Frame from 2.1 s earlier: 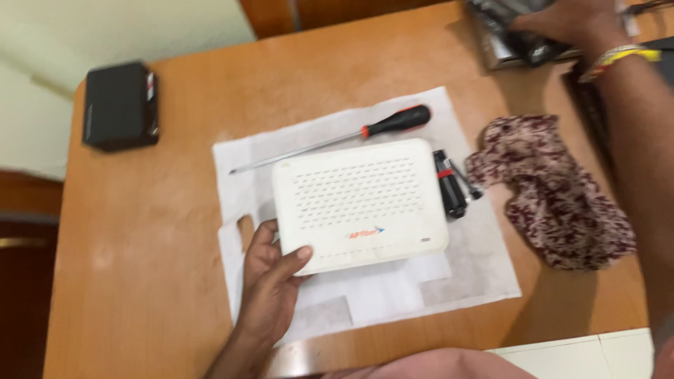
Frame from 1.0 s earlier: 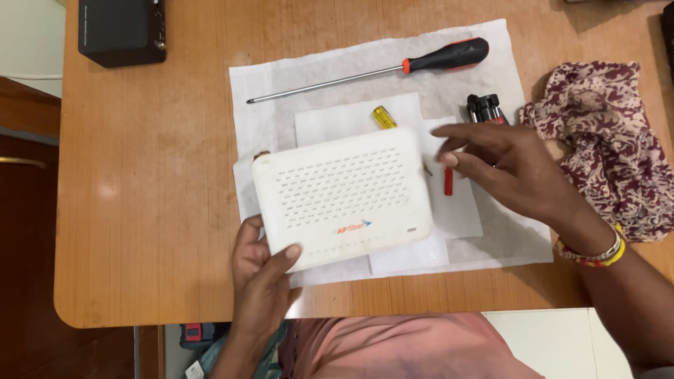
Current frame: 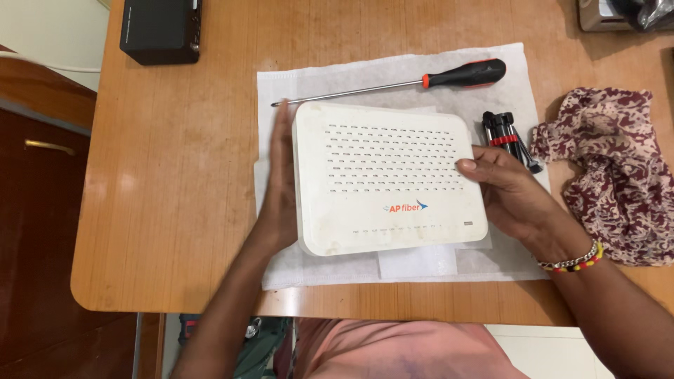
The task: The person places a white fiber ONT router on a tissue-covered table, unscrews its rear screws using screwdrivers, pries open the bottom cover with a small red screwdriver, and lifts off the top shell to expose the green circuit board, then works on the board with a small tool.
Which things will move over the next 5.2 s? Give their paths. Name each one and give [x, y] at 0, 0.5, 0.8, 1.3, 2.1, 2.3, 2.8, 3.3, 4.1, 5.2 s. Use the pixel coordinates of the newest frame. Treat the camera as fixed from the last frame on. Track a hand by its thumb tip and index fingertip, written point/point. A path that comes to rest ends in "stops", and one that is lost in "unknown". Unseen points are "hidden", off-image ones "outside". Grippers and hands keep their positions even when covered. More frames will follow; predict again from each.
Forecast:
white fiber ONT router: [390, 179] [381, 174] [379, 165] [382, 172] [383, 194] [384, 193] [382, 191] [370, 195] [399, 201] [399, 201]
long screwdriver with black and orange handle: [404, 84] [404, 84] [404, 84] [404, 84] [404, 84] [404, 84] [403, 89] [445, 53] [544, 56] [560, 127]
left hand: [337, 175]/[288, 108] [363, 153]/[382, 126] [368, 134]/[321, 54] [320, 184]/[301, 162] [339, 191]/[342, 178] [346, 189]/[349, 180] [344, 191]/[325, 163] [336, 196]/[301, 156] [408, 128]/[422, 117] [468, 203]/[470, 196]
right hand: [463, 163]/[440, 162] [446, 175]/[419, 182] [450, 169]/[420, 180] [485, 160]/[458, 161] [448, 141]/[446, 121] [470, 119]/[471, 99] [467, 93]/[466, 68] [520, 35]/[536, 11] [618, 40]/[631, 1] [492, 177]/[487, 171]

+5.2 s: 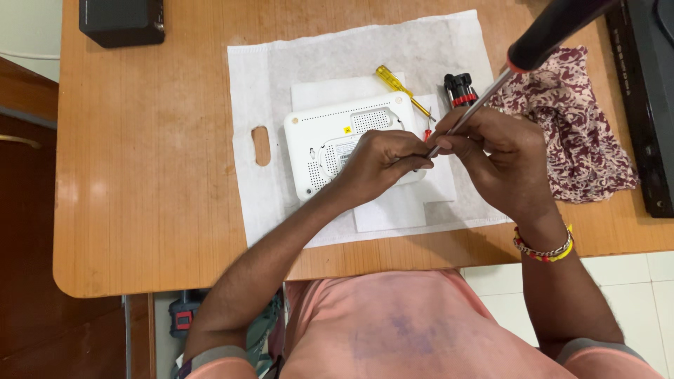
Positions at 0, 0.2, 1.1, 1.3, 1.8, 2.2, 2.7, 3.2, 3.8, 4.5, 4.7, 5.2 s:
long screwdriver with black and orange handle: [503, 78] [500, 81] [520, 57] [510, 72] [514, 67] [516, 61] [524, 75] [525, 80] [530, 73] [515, 68] [507, 67] [522, 76]
left hand: [429, 166]/[430, 159] [430, 166]/[433, 158] [430, 159]/[438, 157] [428, 160]/[436, 158] [430, 161]/[433, 158] [429, 160]/[443, 151] [431, 159]/[423, 163] [429, 163]/[431, 158] stops
right hand: [447, 134]/[441, 128] [439, 142]/[441, 142] [439, 149]/[433, 140] [442, 145]/[447, 135] [438, 140]/[454, 142] [444, 142]/[443, 138] [431, 146]/[447, 144] [433, 152]/[435, 141] [439, 149]/[435, 138] [433, 149]/[438, 136] [436, 151]/[431, 141] [436, 153]/[431, 139]

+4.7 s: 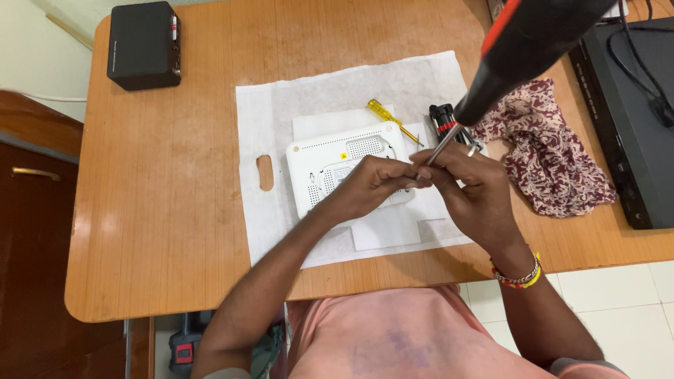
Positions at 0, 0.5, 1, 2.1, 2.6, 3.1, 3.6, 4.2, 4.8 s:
long screwdriver with black and orange handle: [478, 99] [492, 106] [484, 108] [489, 115] [498, 120] [512, 123] [507, 120] [507, 129] [529, 101]
left hand: [415, 182]/[425, 177] [415, 184]/[424, 178] [418, 188]/[420, 183] [417, 188]/[427, 181] [417, 189]/[419, 187] [419, 190]/[418, 188] [420, 189]/[421, 185] [422, 195]/[428, 176] [416, 179]/[428, 172]
right hand: [423, 171]/[418, 163] [423, 173]/[418, 160] [415, 175]/[420, 164] [423, 178]/[414, 166] [419, 180]/[417, 166] [418, 177]/[423, 165] [424, 175]/[426, 166] [418, 180]/[416, 171] [439, 160]/[440, 146]

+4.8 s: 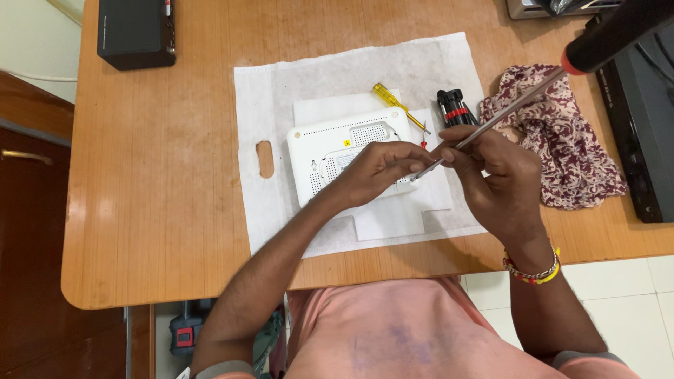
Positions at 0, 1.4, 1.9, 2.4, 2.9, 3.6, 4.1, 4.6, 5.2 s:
long screwdriver with black and orange handle: [542, 86] [610, 68] [514, 49] [343, 69] [326, 91] [325, 103] [333, 108] [310, 107] [319, 114]
left hand: [419, 169]/[431, 161] [416, 89]/[415, 94] [336, 164]/[340, 155] [313, 193]/[313, 181] [307, 200]/[309, 182] [309, 195]/[316, 187] [307, 194]/[315, 187] [309, 192]/[309, 184] [304, 194]/[312, 185]
right hand: [445, 150]/[446, 135] [495, 131]/[499, 117] [417, 125]/[419, 126] [296, 170]/[295, 168] [294, 184]/[293, 185] [296, 194]/[280, 189] [288, 196]/[298, 188] [287, 187]/[285, 185] [300, 192]/[290, 188]

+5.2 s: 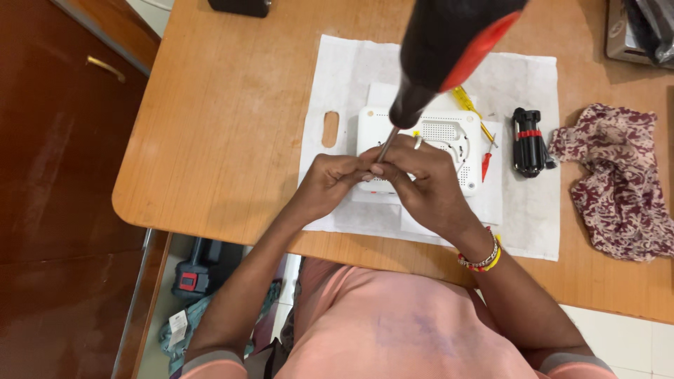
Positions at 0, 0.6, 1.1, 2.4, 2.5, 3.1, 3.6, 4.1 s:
long screwdriver with black and orange handle: [412, 101] [416, 113] [419, 117] [412, 110] [413, 112] [422, 114] [419, 125] [412, 118]
right hand: [376, 168]/[369, 162] [367, 173]/[364, 161] [362, 178]/[361, 163] [367, 176]/[370, 169] [367, 173]/[372, 169] [373, 175]/[364, 168] stops

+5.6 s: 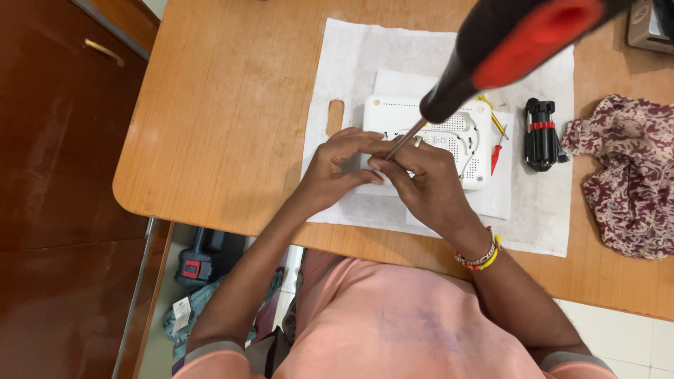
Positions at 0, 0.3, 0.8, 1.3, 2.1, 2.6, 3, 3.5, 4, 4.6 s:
long screwdriver with black and orange handle: [448, 95] [480, 73] [554, 64] outside [631, 23] [604, 43] [609, 48] [631, 36] stops
small red screwdriver: [496, 154] [496, 154] [496, 154] [496, 154] [496, 154] [496, 154] [496, 154] [496, 154] [507, 166] [535, 188]
small metal screw: hidden [372, 170] [385, 165] hidden hidden [511, 110] stops
left hand: [378, 177]/[381, 151] [352, 155]/[376, 149] [385, 171]/[388, 159] [499, 127]/[497, 125] [510, 104]/[511, 99] [412, 83]/[413, 80] [410, 93]/[410, 86] [412, 135]/[418, 93] [415, 180]/[441, 102] [405, 193]/[446, 113]
right hand: [376, 164]/[373, 157] [389, 149]/[384, 143] [418, 137]/[418, 125] outside [608, 101]/[609, 100] [598, 115]/[602, 106] [599, 115]/[611, 106] [549, 120]/[552, 118] [531, 158]/[522, 147] [535, 165]/[541, 157]

